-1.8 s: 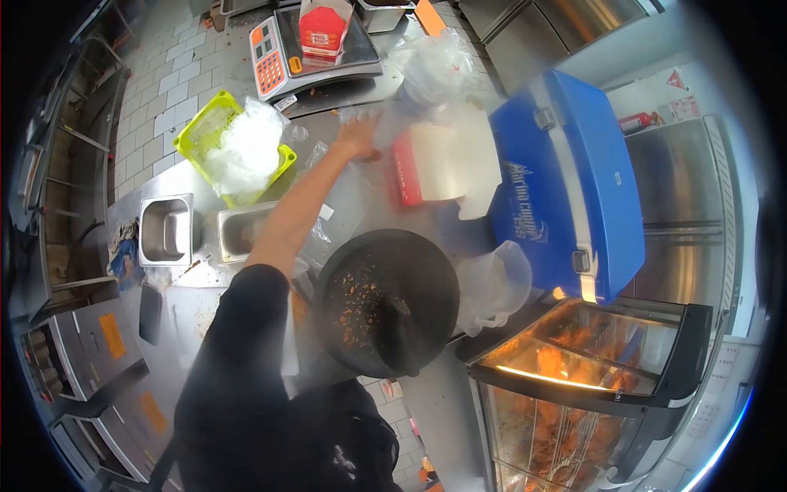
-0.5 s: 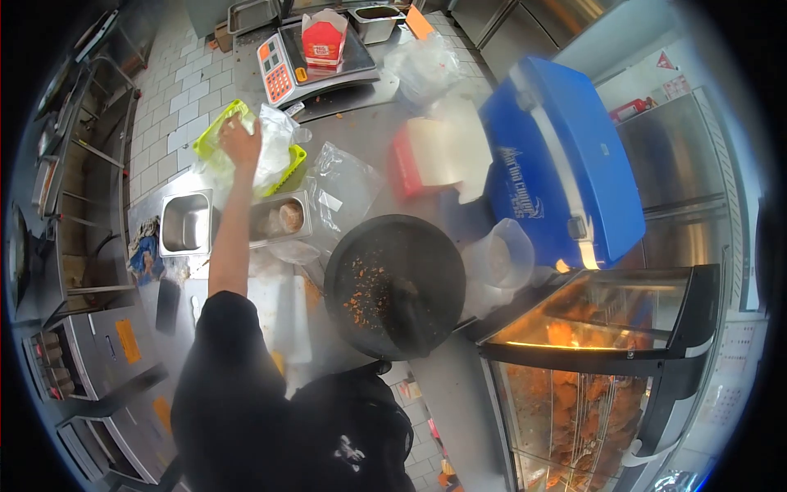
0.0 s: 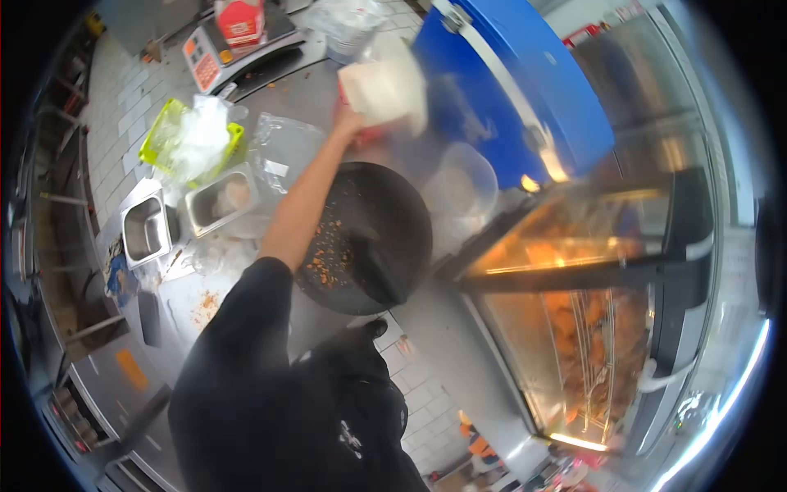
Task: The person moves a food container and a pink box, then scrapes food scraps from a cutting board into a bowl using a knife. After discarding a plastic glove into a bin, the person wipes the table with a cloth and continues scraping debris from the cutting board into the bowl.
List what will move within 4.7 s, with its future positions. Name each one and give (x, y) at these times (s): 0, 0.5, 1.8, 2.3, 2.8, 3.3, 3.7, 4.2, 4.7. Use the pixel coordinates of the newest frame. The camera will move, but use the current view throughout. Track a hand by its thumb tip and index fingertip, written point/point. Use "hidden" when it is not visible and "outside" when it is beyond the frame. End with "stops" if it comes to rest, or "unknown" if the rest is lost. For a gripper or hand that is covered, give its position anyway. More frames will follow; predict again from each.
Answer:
stack of flat pink and white paper boxes: (384, 89) (376, 248) (415, 335) (409, 328) stops
white cutting board: (215, 307) (215, 307) (215, 307) (215, 307) (215, 307) (215, 307) (215, 307) (209, 343) (209, 344)
knife with yellow handle: (259, 328) (259, 328) (259, 328) (259, 328) (259, 328) (259, 328) (259, 328) (260, 322) (271, 315)
left hand: (366, 110)/(360, 98) (362, 291)/(363, 273) (277, 454)/(274, 448) (300, 413)/(298, 407) (287, 412)/(284, 406) (253, 401)/(257, 397) (207, 371)/(213, 366) (189, 343)/(181, 340) (181, 341)/(177, 343)

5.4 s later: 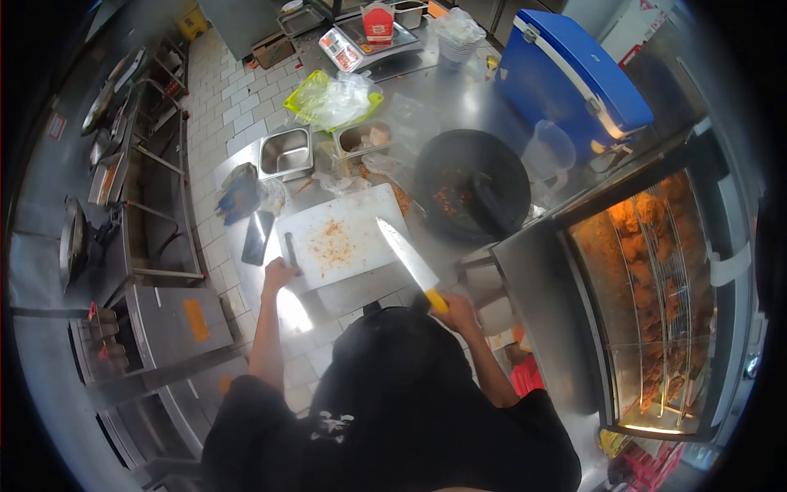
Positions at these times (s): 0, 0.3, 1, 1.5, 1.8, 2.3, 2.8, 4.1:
white cutting board: (341, 237) (342, 247) (340, 254) (355, 248) (390, 215) (422, 179) (428, 176) (424, 183)
knife with yellow handle: (412, 264) (412, 269) (413, 262) (455, 238) (487, 215) (482, 225) (485, 188) (480, 208)
black stone pestle: (487, 202) (487, 202) (487, 202) (487, 202) hidden hidden hidden (512, 218)
left hand: (296, 272)/(288, 270) (300, 284)/(300, 272) (301, 287)/(301, 269) (302, 285)/(302, 261) (335, 237)/(339, 217) (394, 172)/(398, 160) (400, 161)/(403, 153) (388, 169)/(392, 161)
right hand: (433, 308)/(444, 304) (434, 313)/(444, 308) (425, 310)/(435, 306) (455, 294)/(459, 298) (483, 276)/(485, 282) (497, 263)/(497, 270) (501, 251)/(501, 244) (508, 215)/(521, 201)

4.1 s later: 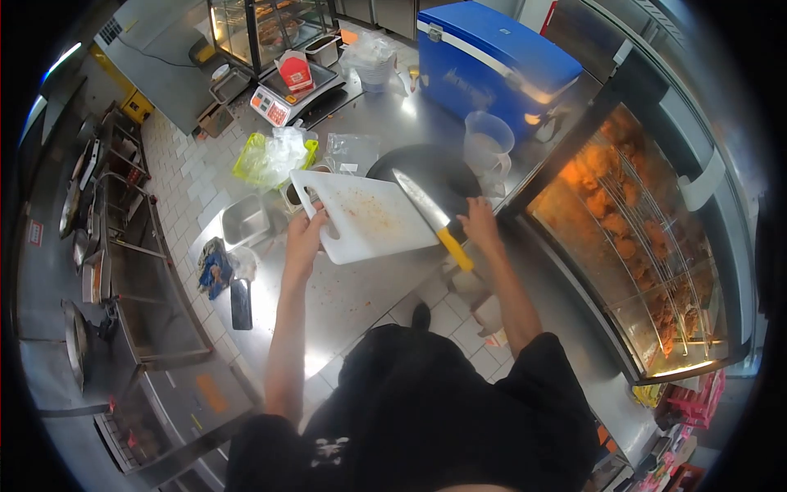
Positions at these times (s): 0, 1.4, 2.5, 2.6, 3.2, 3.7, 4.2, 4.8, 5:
white cutting board: (366, 215) (377, 213) (367, 217) (367, 214) (368, 211) (360, 203) (370, 200) stops
knife with yellow handle: (433, 218) (433, 218) (433, 218) (429, 216) (437, 222) (403, 224) (394, 232) (435, 227) (385, 216)
black stone pestle: (457, 221) (490, 215) (457, 226) stops
left hand: (323, 216)/(328, 206) (321, 208)/(322, 199) (323, 217)/(325, 205) (325, 214)/(325, 202) (327, 192)/(332, 191) (321, 182)/(335, 179) (325, 178)/(340, 188) (323, 184)/(338, 184) (323, 185)/(337, 183)
right hand: (461, 217)/(470, 199) (470, 224)/(482, 212) (468, 222)/(488, 211) (456, 238)/(472, 228) (457, 250)/(454, 258) (442, 275)/(445, 254) (445, 290)/(449, 266) (449, 266)/(454, 253) (428, 262)/(429, 243)

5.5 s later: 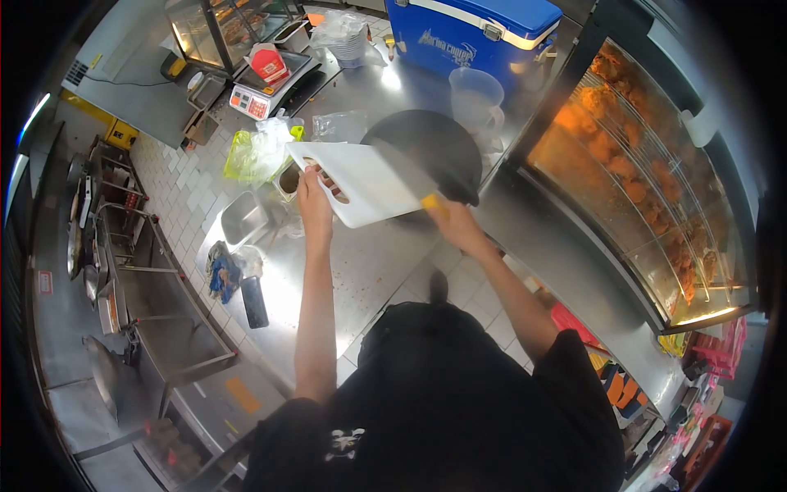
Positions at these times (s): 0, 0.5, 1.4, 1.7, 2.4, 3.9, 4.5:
white cutting board: (360, 182) (355, 190) (356, 180) (346, 180) (361, 170) (378, 239) (355, 243)
knife with yellow handle: (408, 178) (439, 201) (435, 177) (404, 191) (430, 174) (418, 219) (433, 210)
left hand: (310, 169)/(326, 167) (307, 185)/(316, 183) (314, 171)/(325, 169) (315, 171)/(326, 169) (331, 164)/(339, 173) (368, 257)/(342, 246) (352, 262)/(314, 249)
right hand: (432, 212)/(433, 197) (462, 233)/(464, 218) (448, 229)/(452, 211) (440, 231)/(443, 209) (452, 222)/(451, 209) (452, 251)/(451, 234) (457, 254)/(461, 241)

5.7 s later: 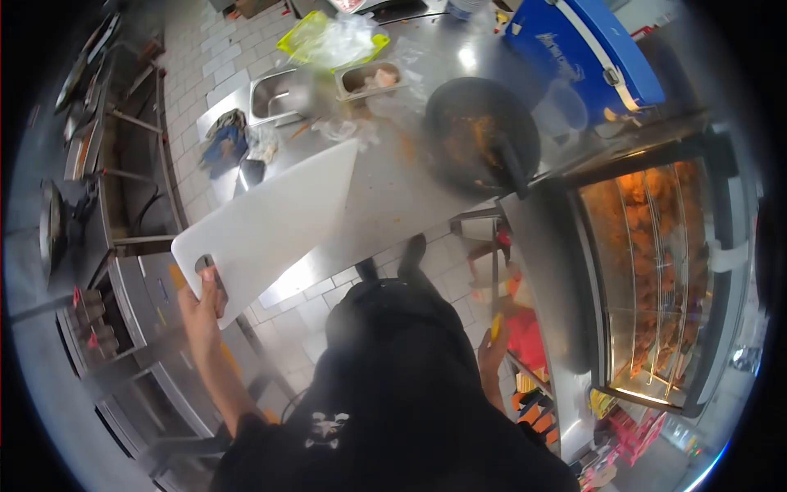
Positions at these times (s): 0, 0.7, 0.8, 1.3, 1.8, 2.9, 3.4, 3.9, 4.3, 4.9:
white cutting board: (267, 229) (287, 326) (300, 331) (482, 272) (534, 277) (536, 249) (536, 249) (536, 249) (536, 249) hidden
knife with yellow handle: (496, 301) (418, 221) (409, 230) (495, 274) (554, 286) (559, 287) (559, 287) hidden hidden hidden
black smartphone: (251, 176) (251, 176) (251, 176) (251, 176) (251, 176) (249, 184) (376, 167) (611, 58) (630, 66) (635, 67)
left hand: (203, 270)/(221, 270) (263, 394)/(271, 379) (273, 394)/(282, 378) (437, 251)/(440, 258) (533, 235)/(520, 233) (259, 196)/(232, 168) (384, 182)/(353, 141) (457, 172)/(441, 143) (406, 205)/(393, 197) (281, 119)/(282, 128)
right hand: (490, 327)/(501, 314) (441, 260)/(445, 244) (436, 267)/(439, 250) (514, 319)/(524, 309) (554, 323)/(564, 317) (391, 256)/(387, 250) (378, 176)/(396, 151) (614, 52)/(623, 49) (633, 58)/(638, 64) (396, 75)/(401, 80)

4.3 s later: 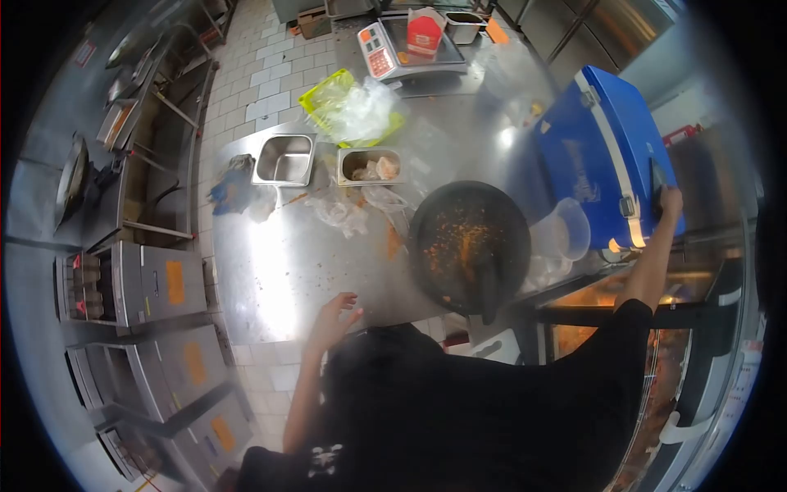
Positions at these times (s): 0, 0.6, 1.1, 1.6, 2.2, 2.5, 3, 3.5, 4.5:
empty steel pan: (284, 160) (284, 161) (287, 156) (352, 43) (385, 14) stops
steel pan holding food pieces: (370, 166) (371, 168) (385, 153) (467, 93) (468, 46) (459, 39) stops
green basket of plastic gloves: (352, 109) (352, 109) (352, 109) (352, 109) (352, 109) (352, 109) (350, 119) (346, 118) (205, 250)
left hand: (362, 310)/(355, 297) (278, 187)/(281, 192) (276, 174)/(278, 171) (328, 45)/(325, 50) (374, 14)/(377, 18) (368, 17)/(367, 24) (343, 140)/(330, 146) (330, 137)/(325, 131) (208, 296)/(203, 293)
right hand: (662, 179)/(667, 185) (399, 166)/(406, 168) (422, 163)/(422, 172) (482, 113)/(477, 113) (474, 59)/(462, 63) (459, 47)/(451, 56) (459, 43)/(455, 54) (452, 64)/(448, 72) (447, 90)/(448, 89)

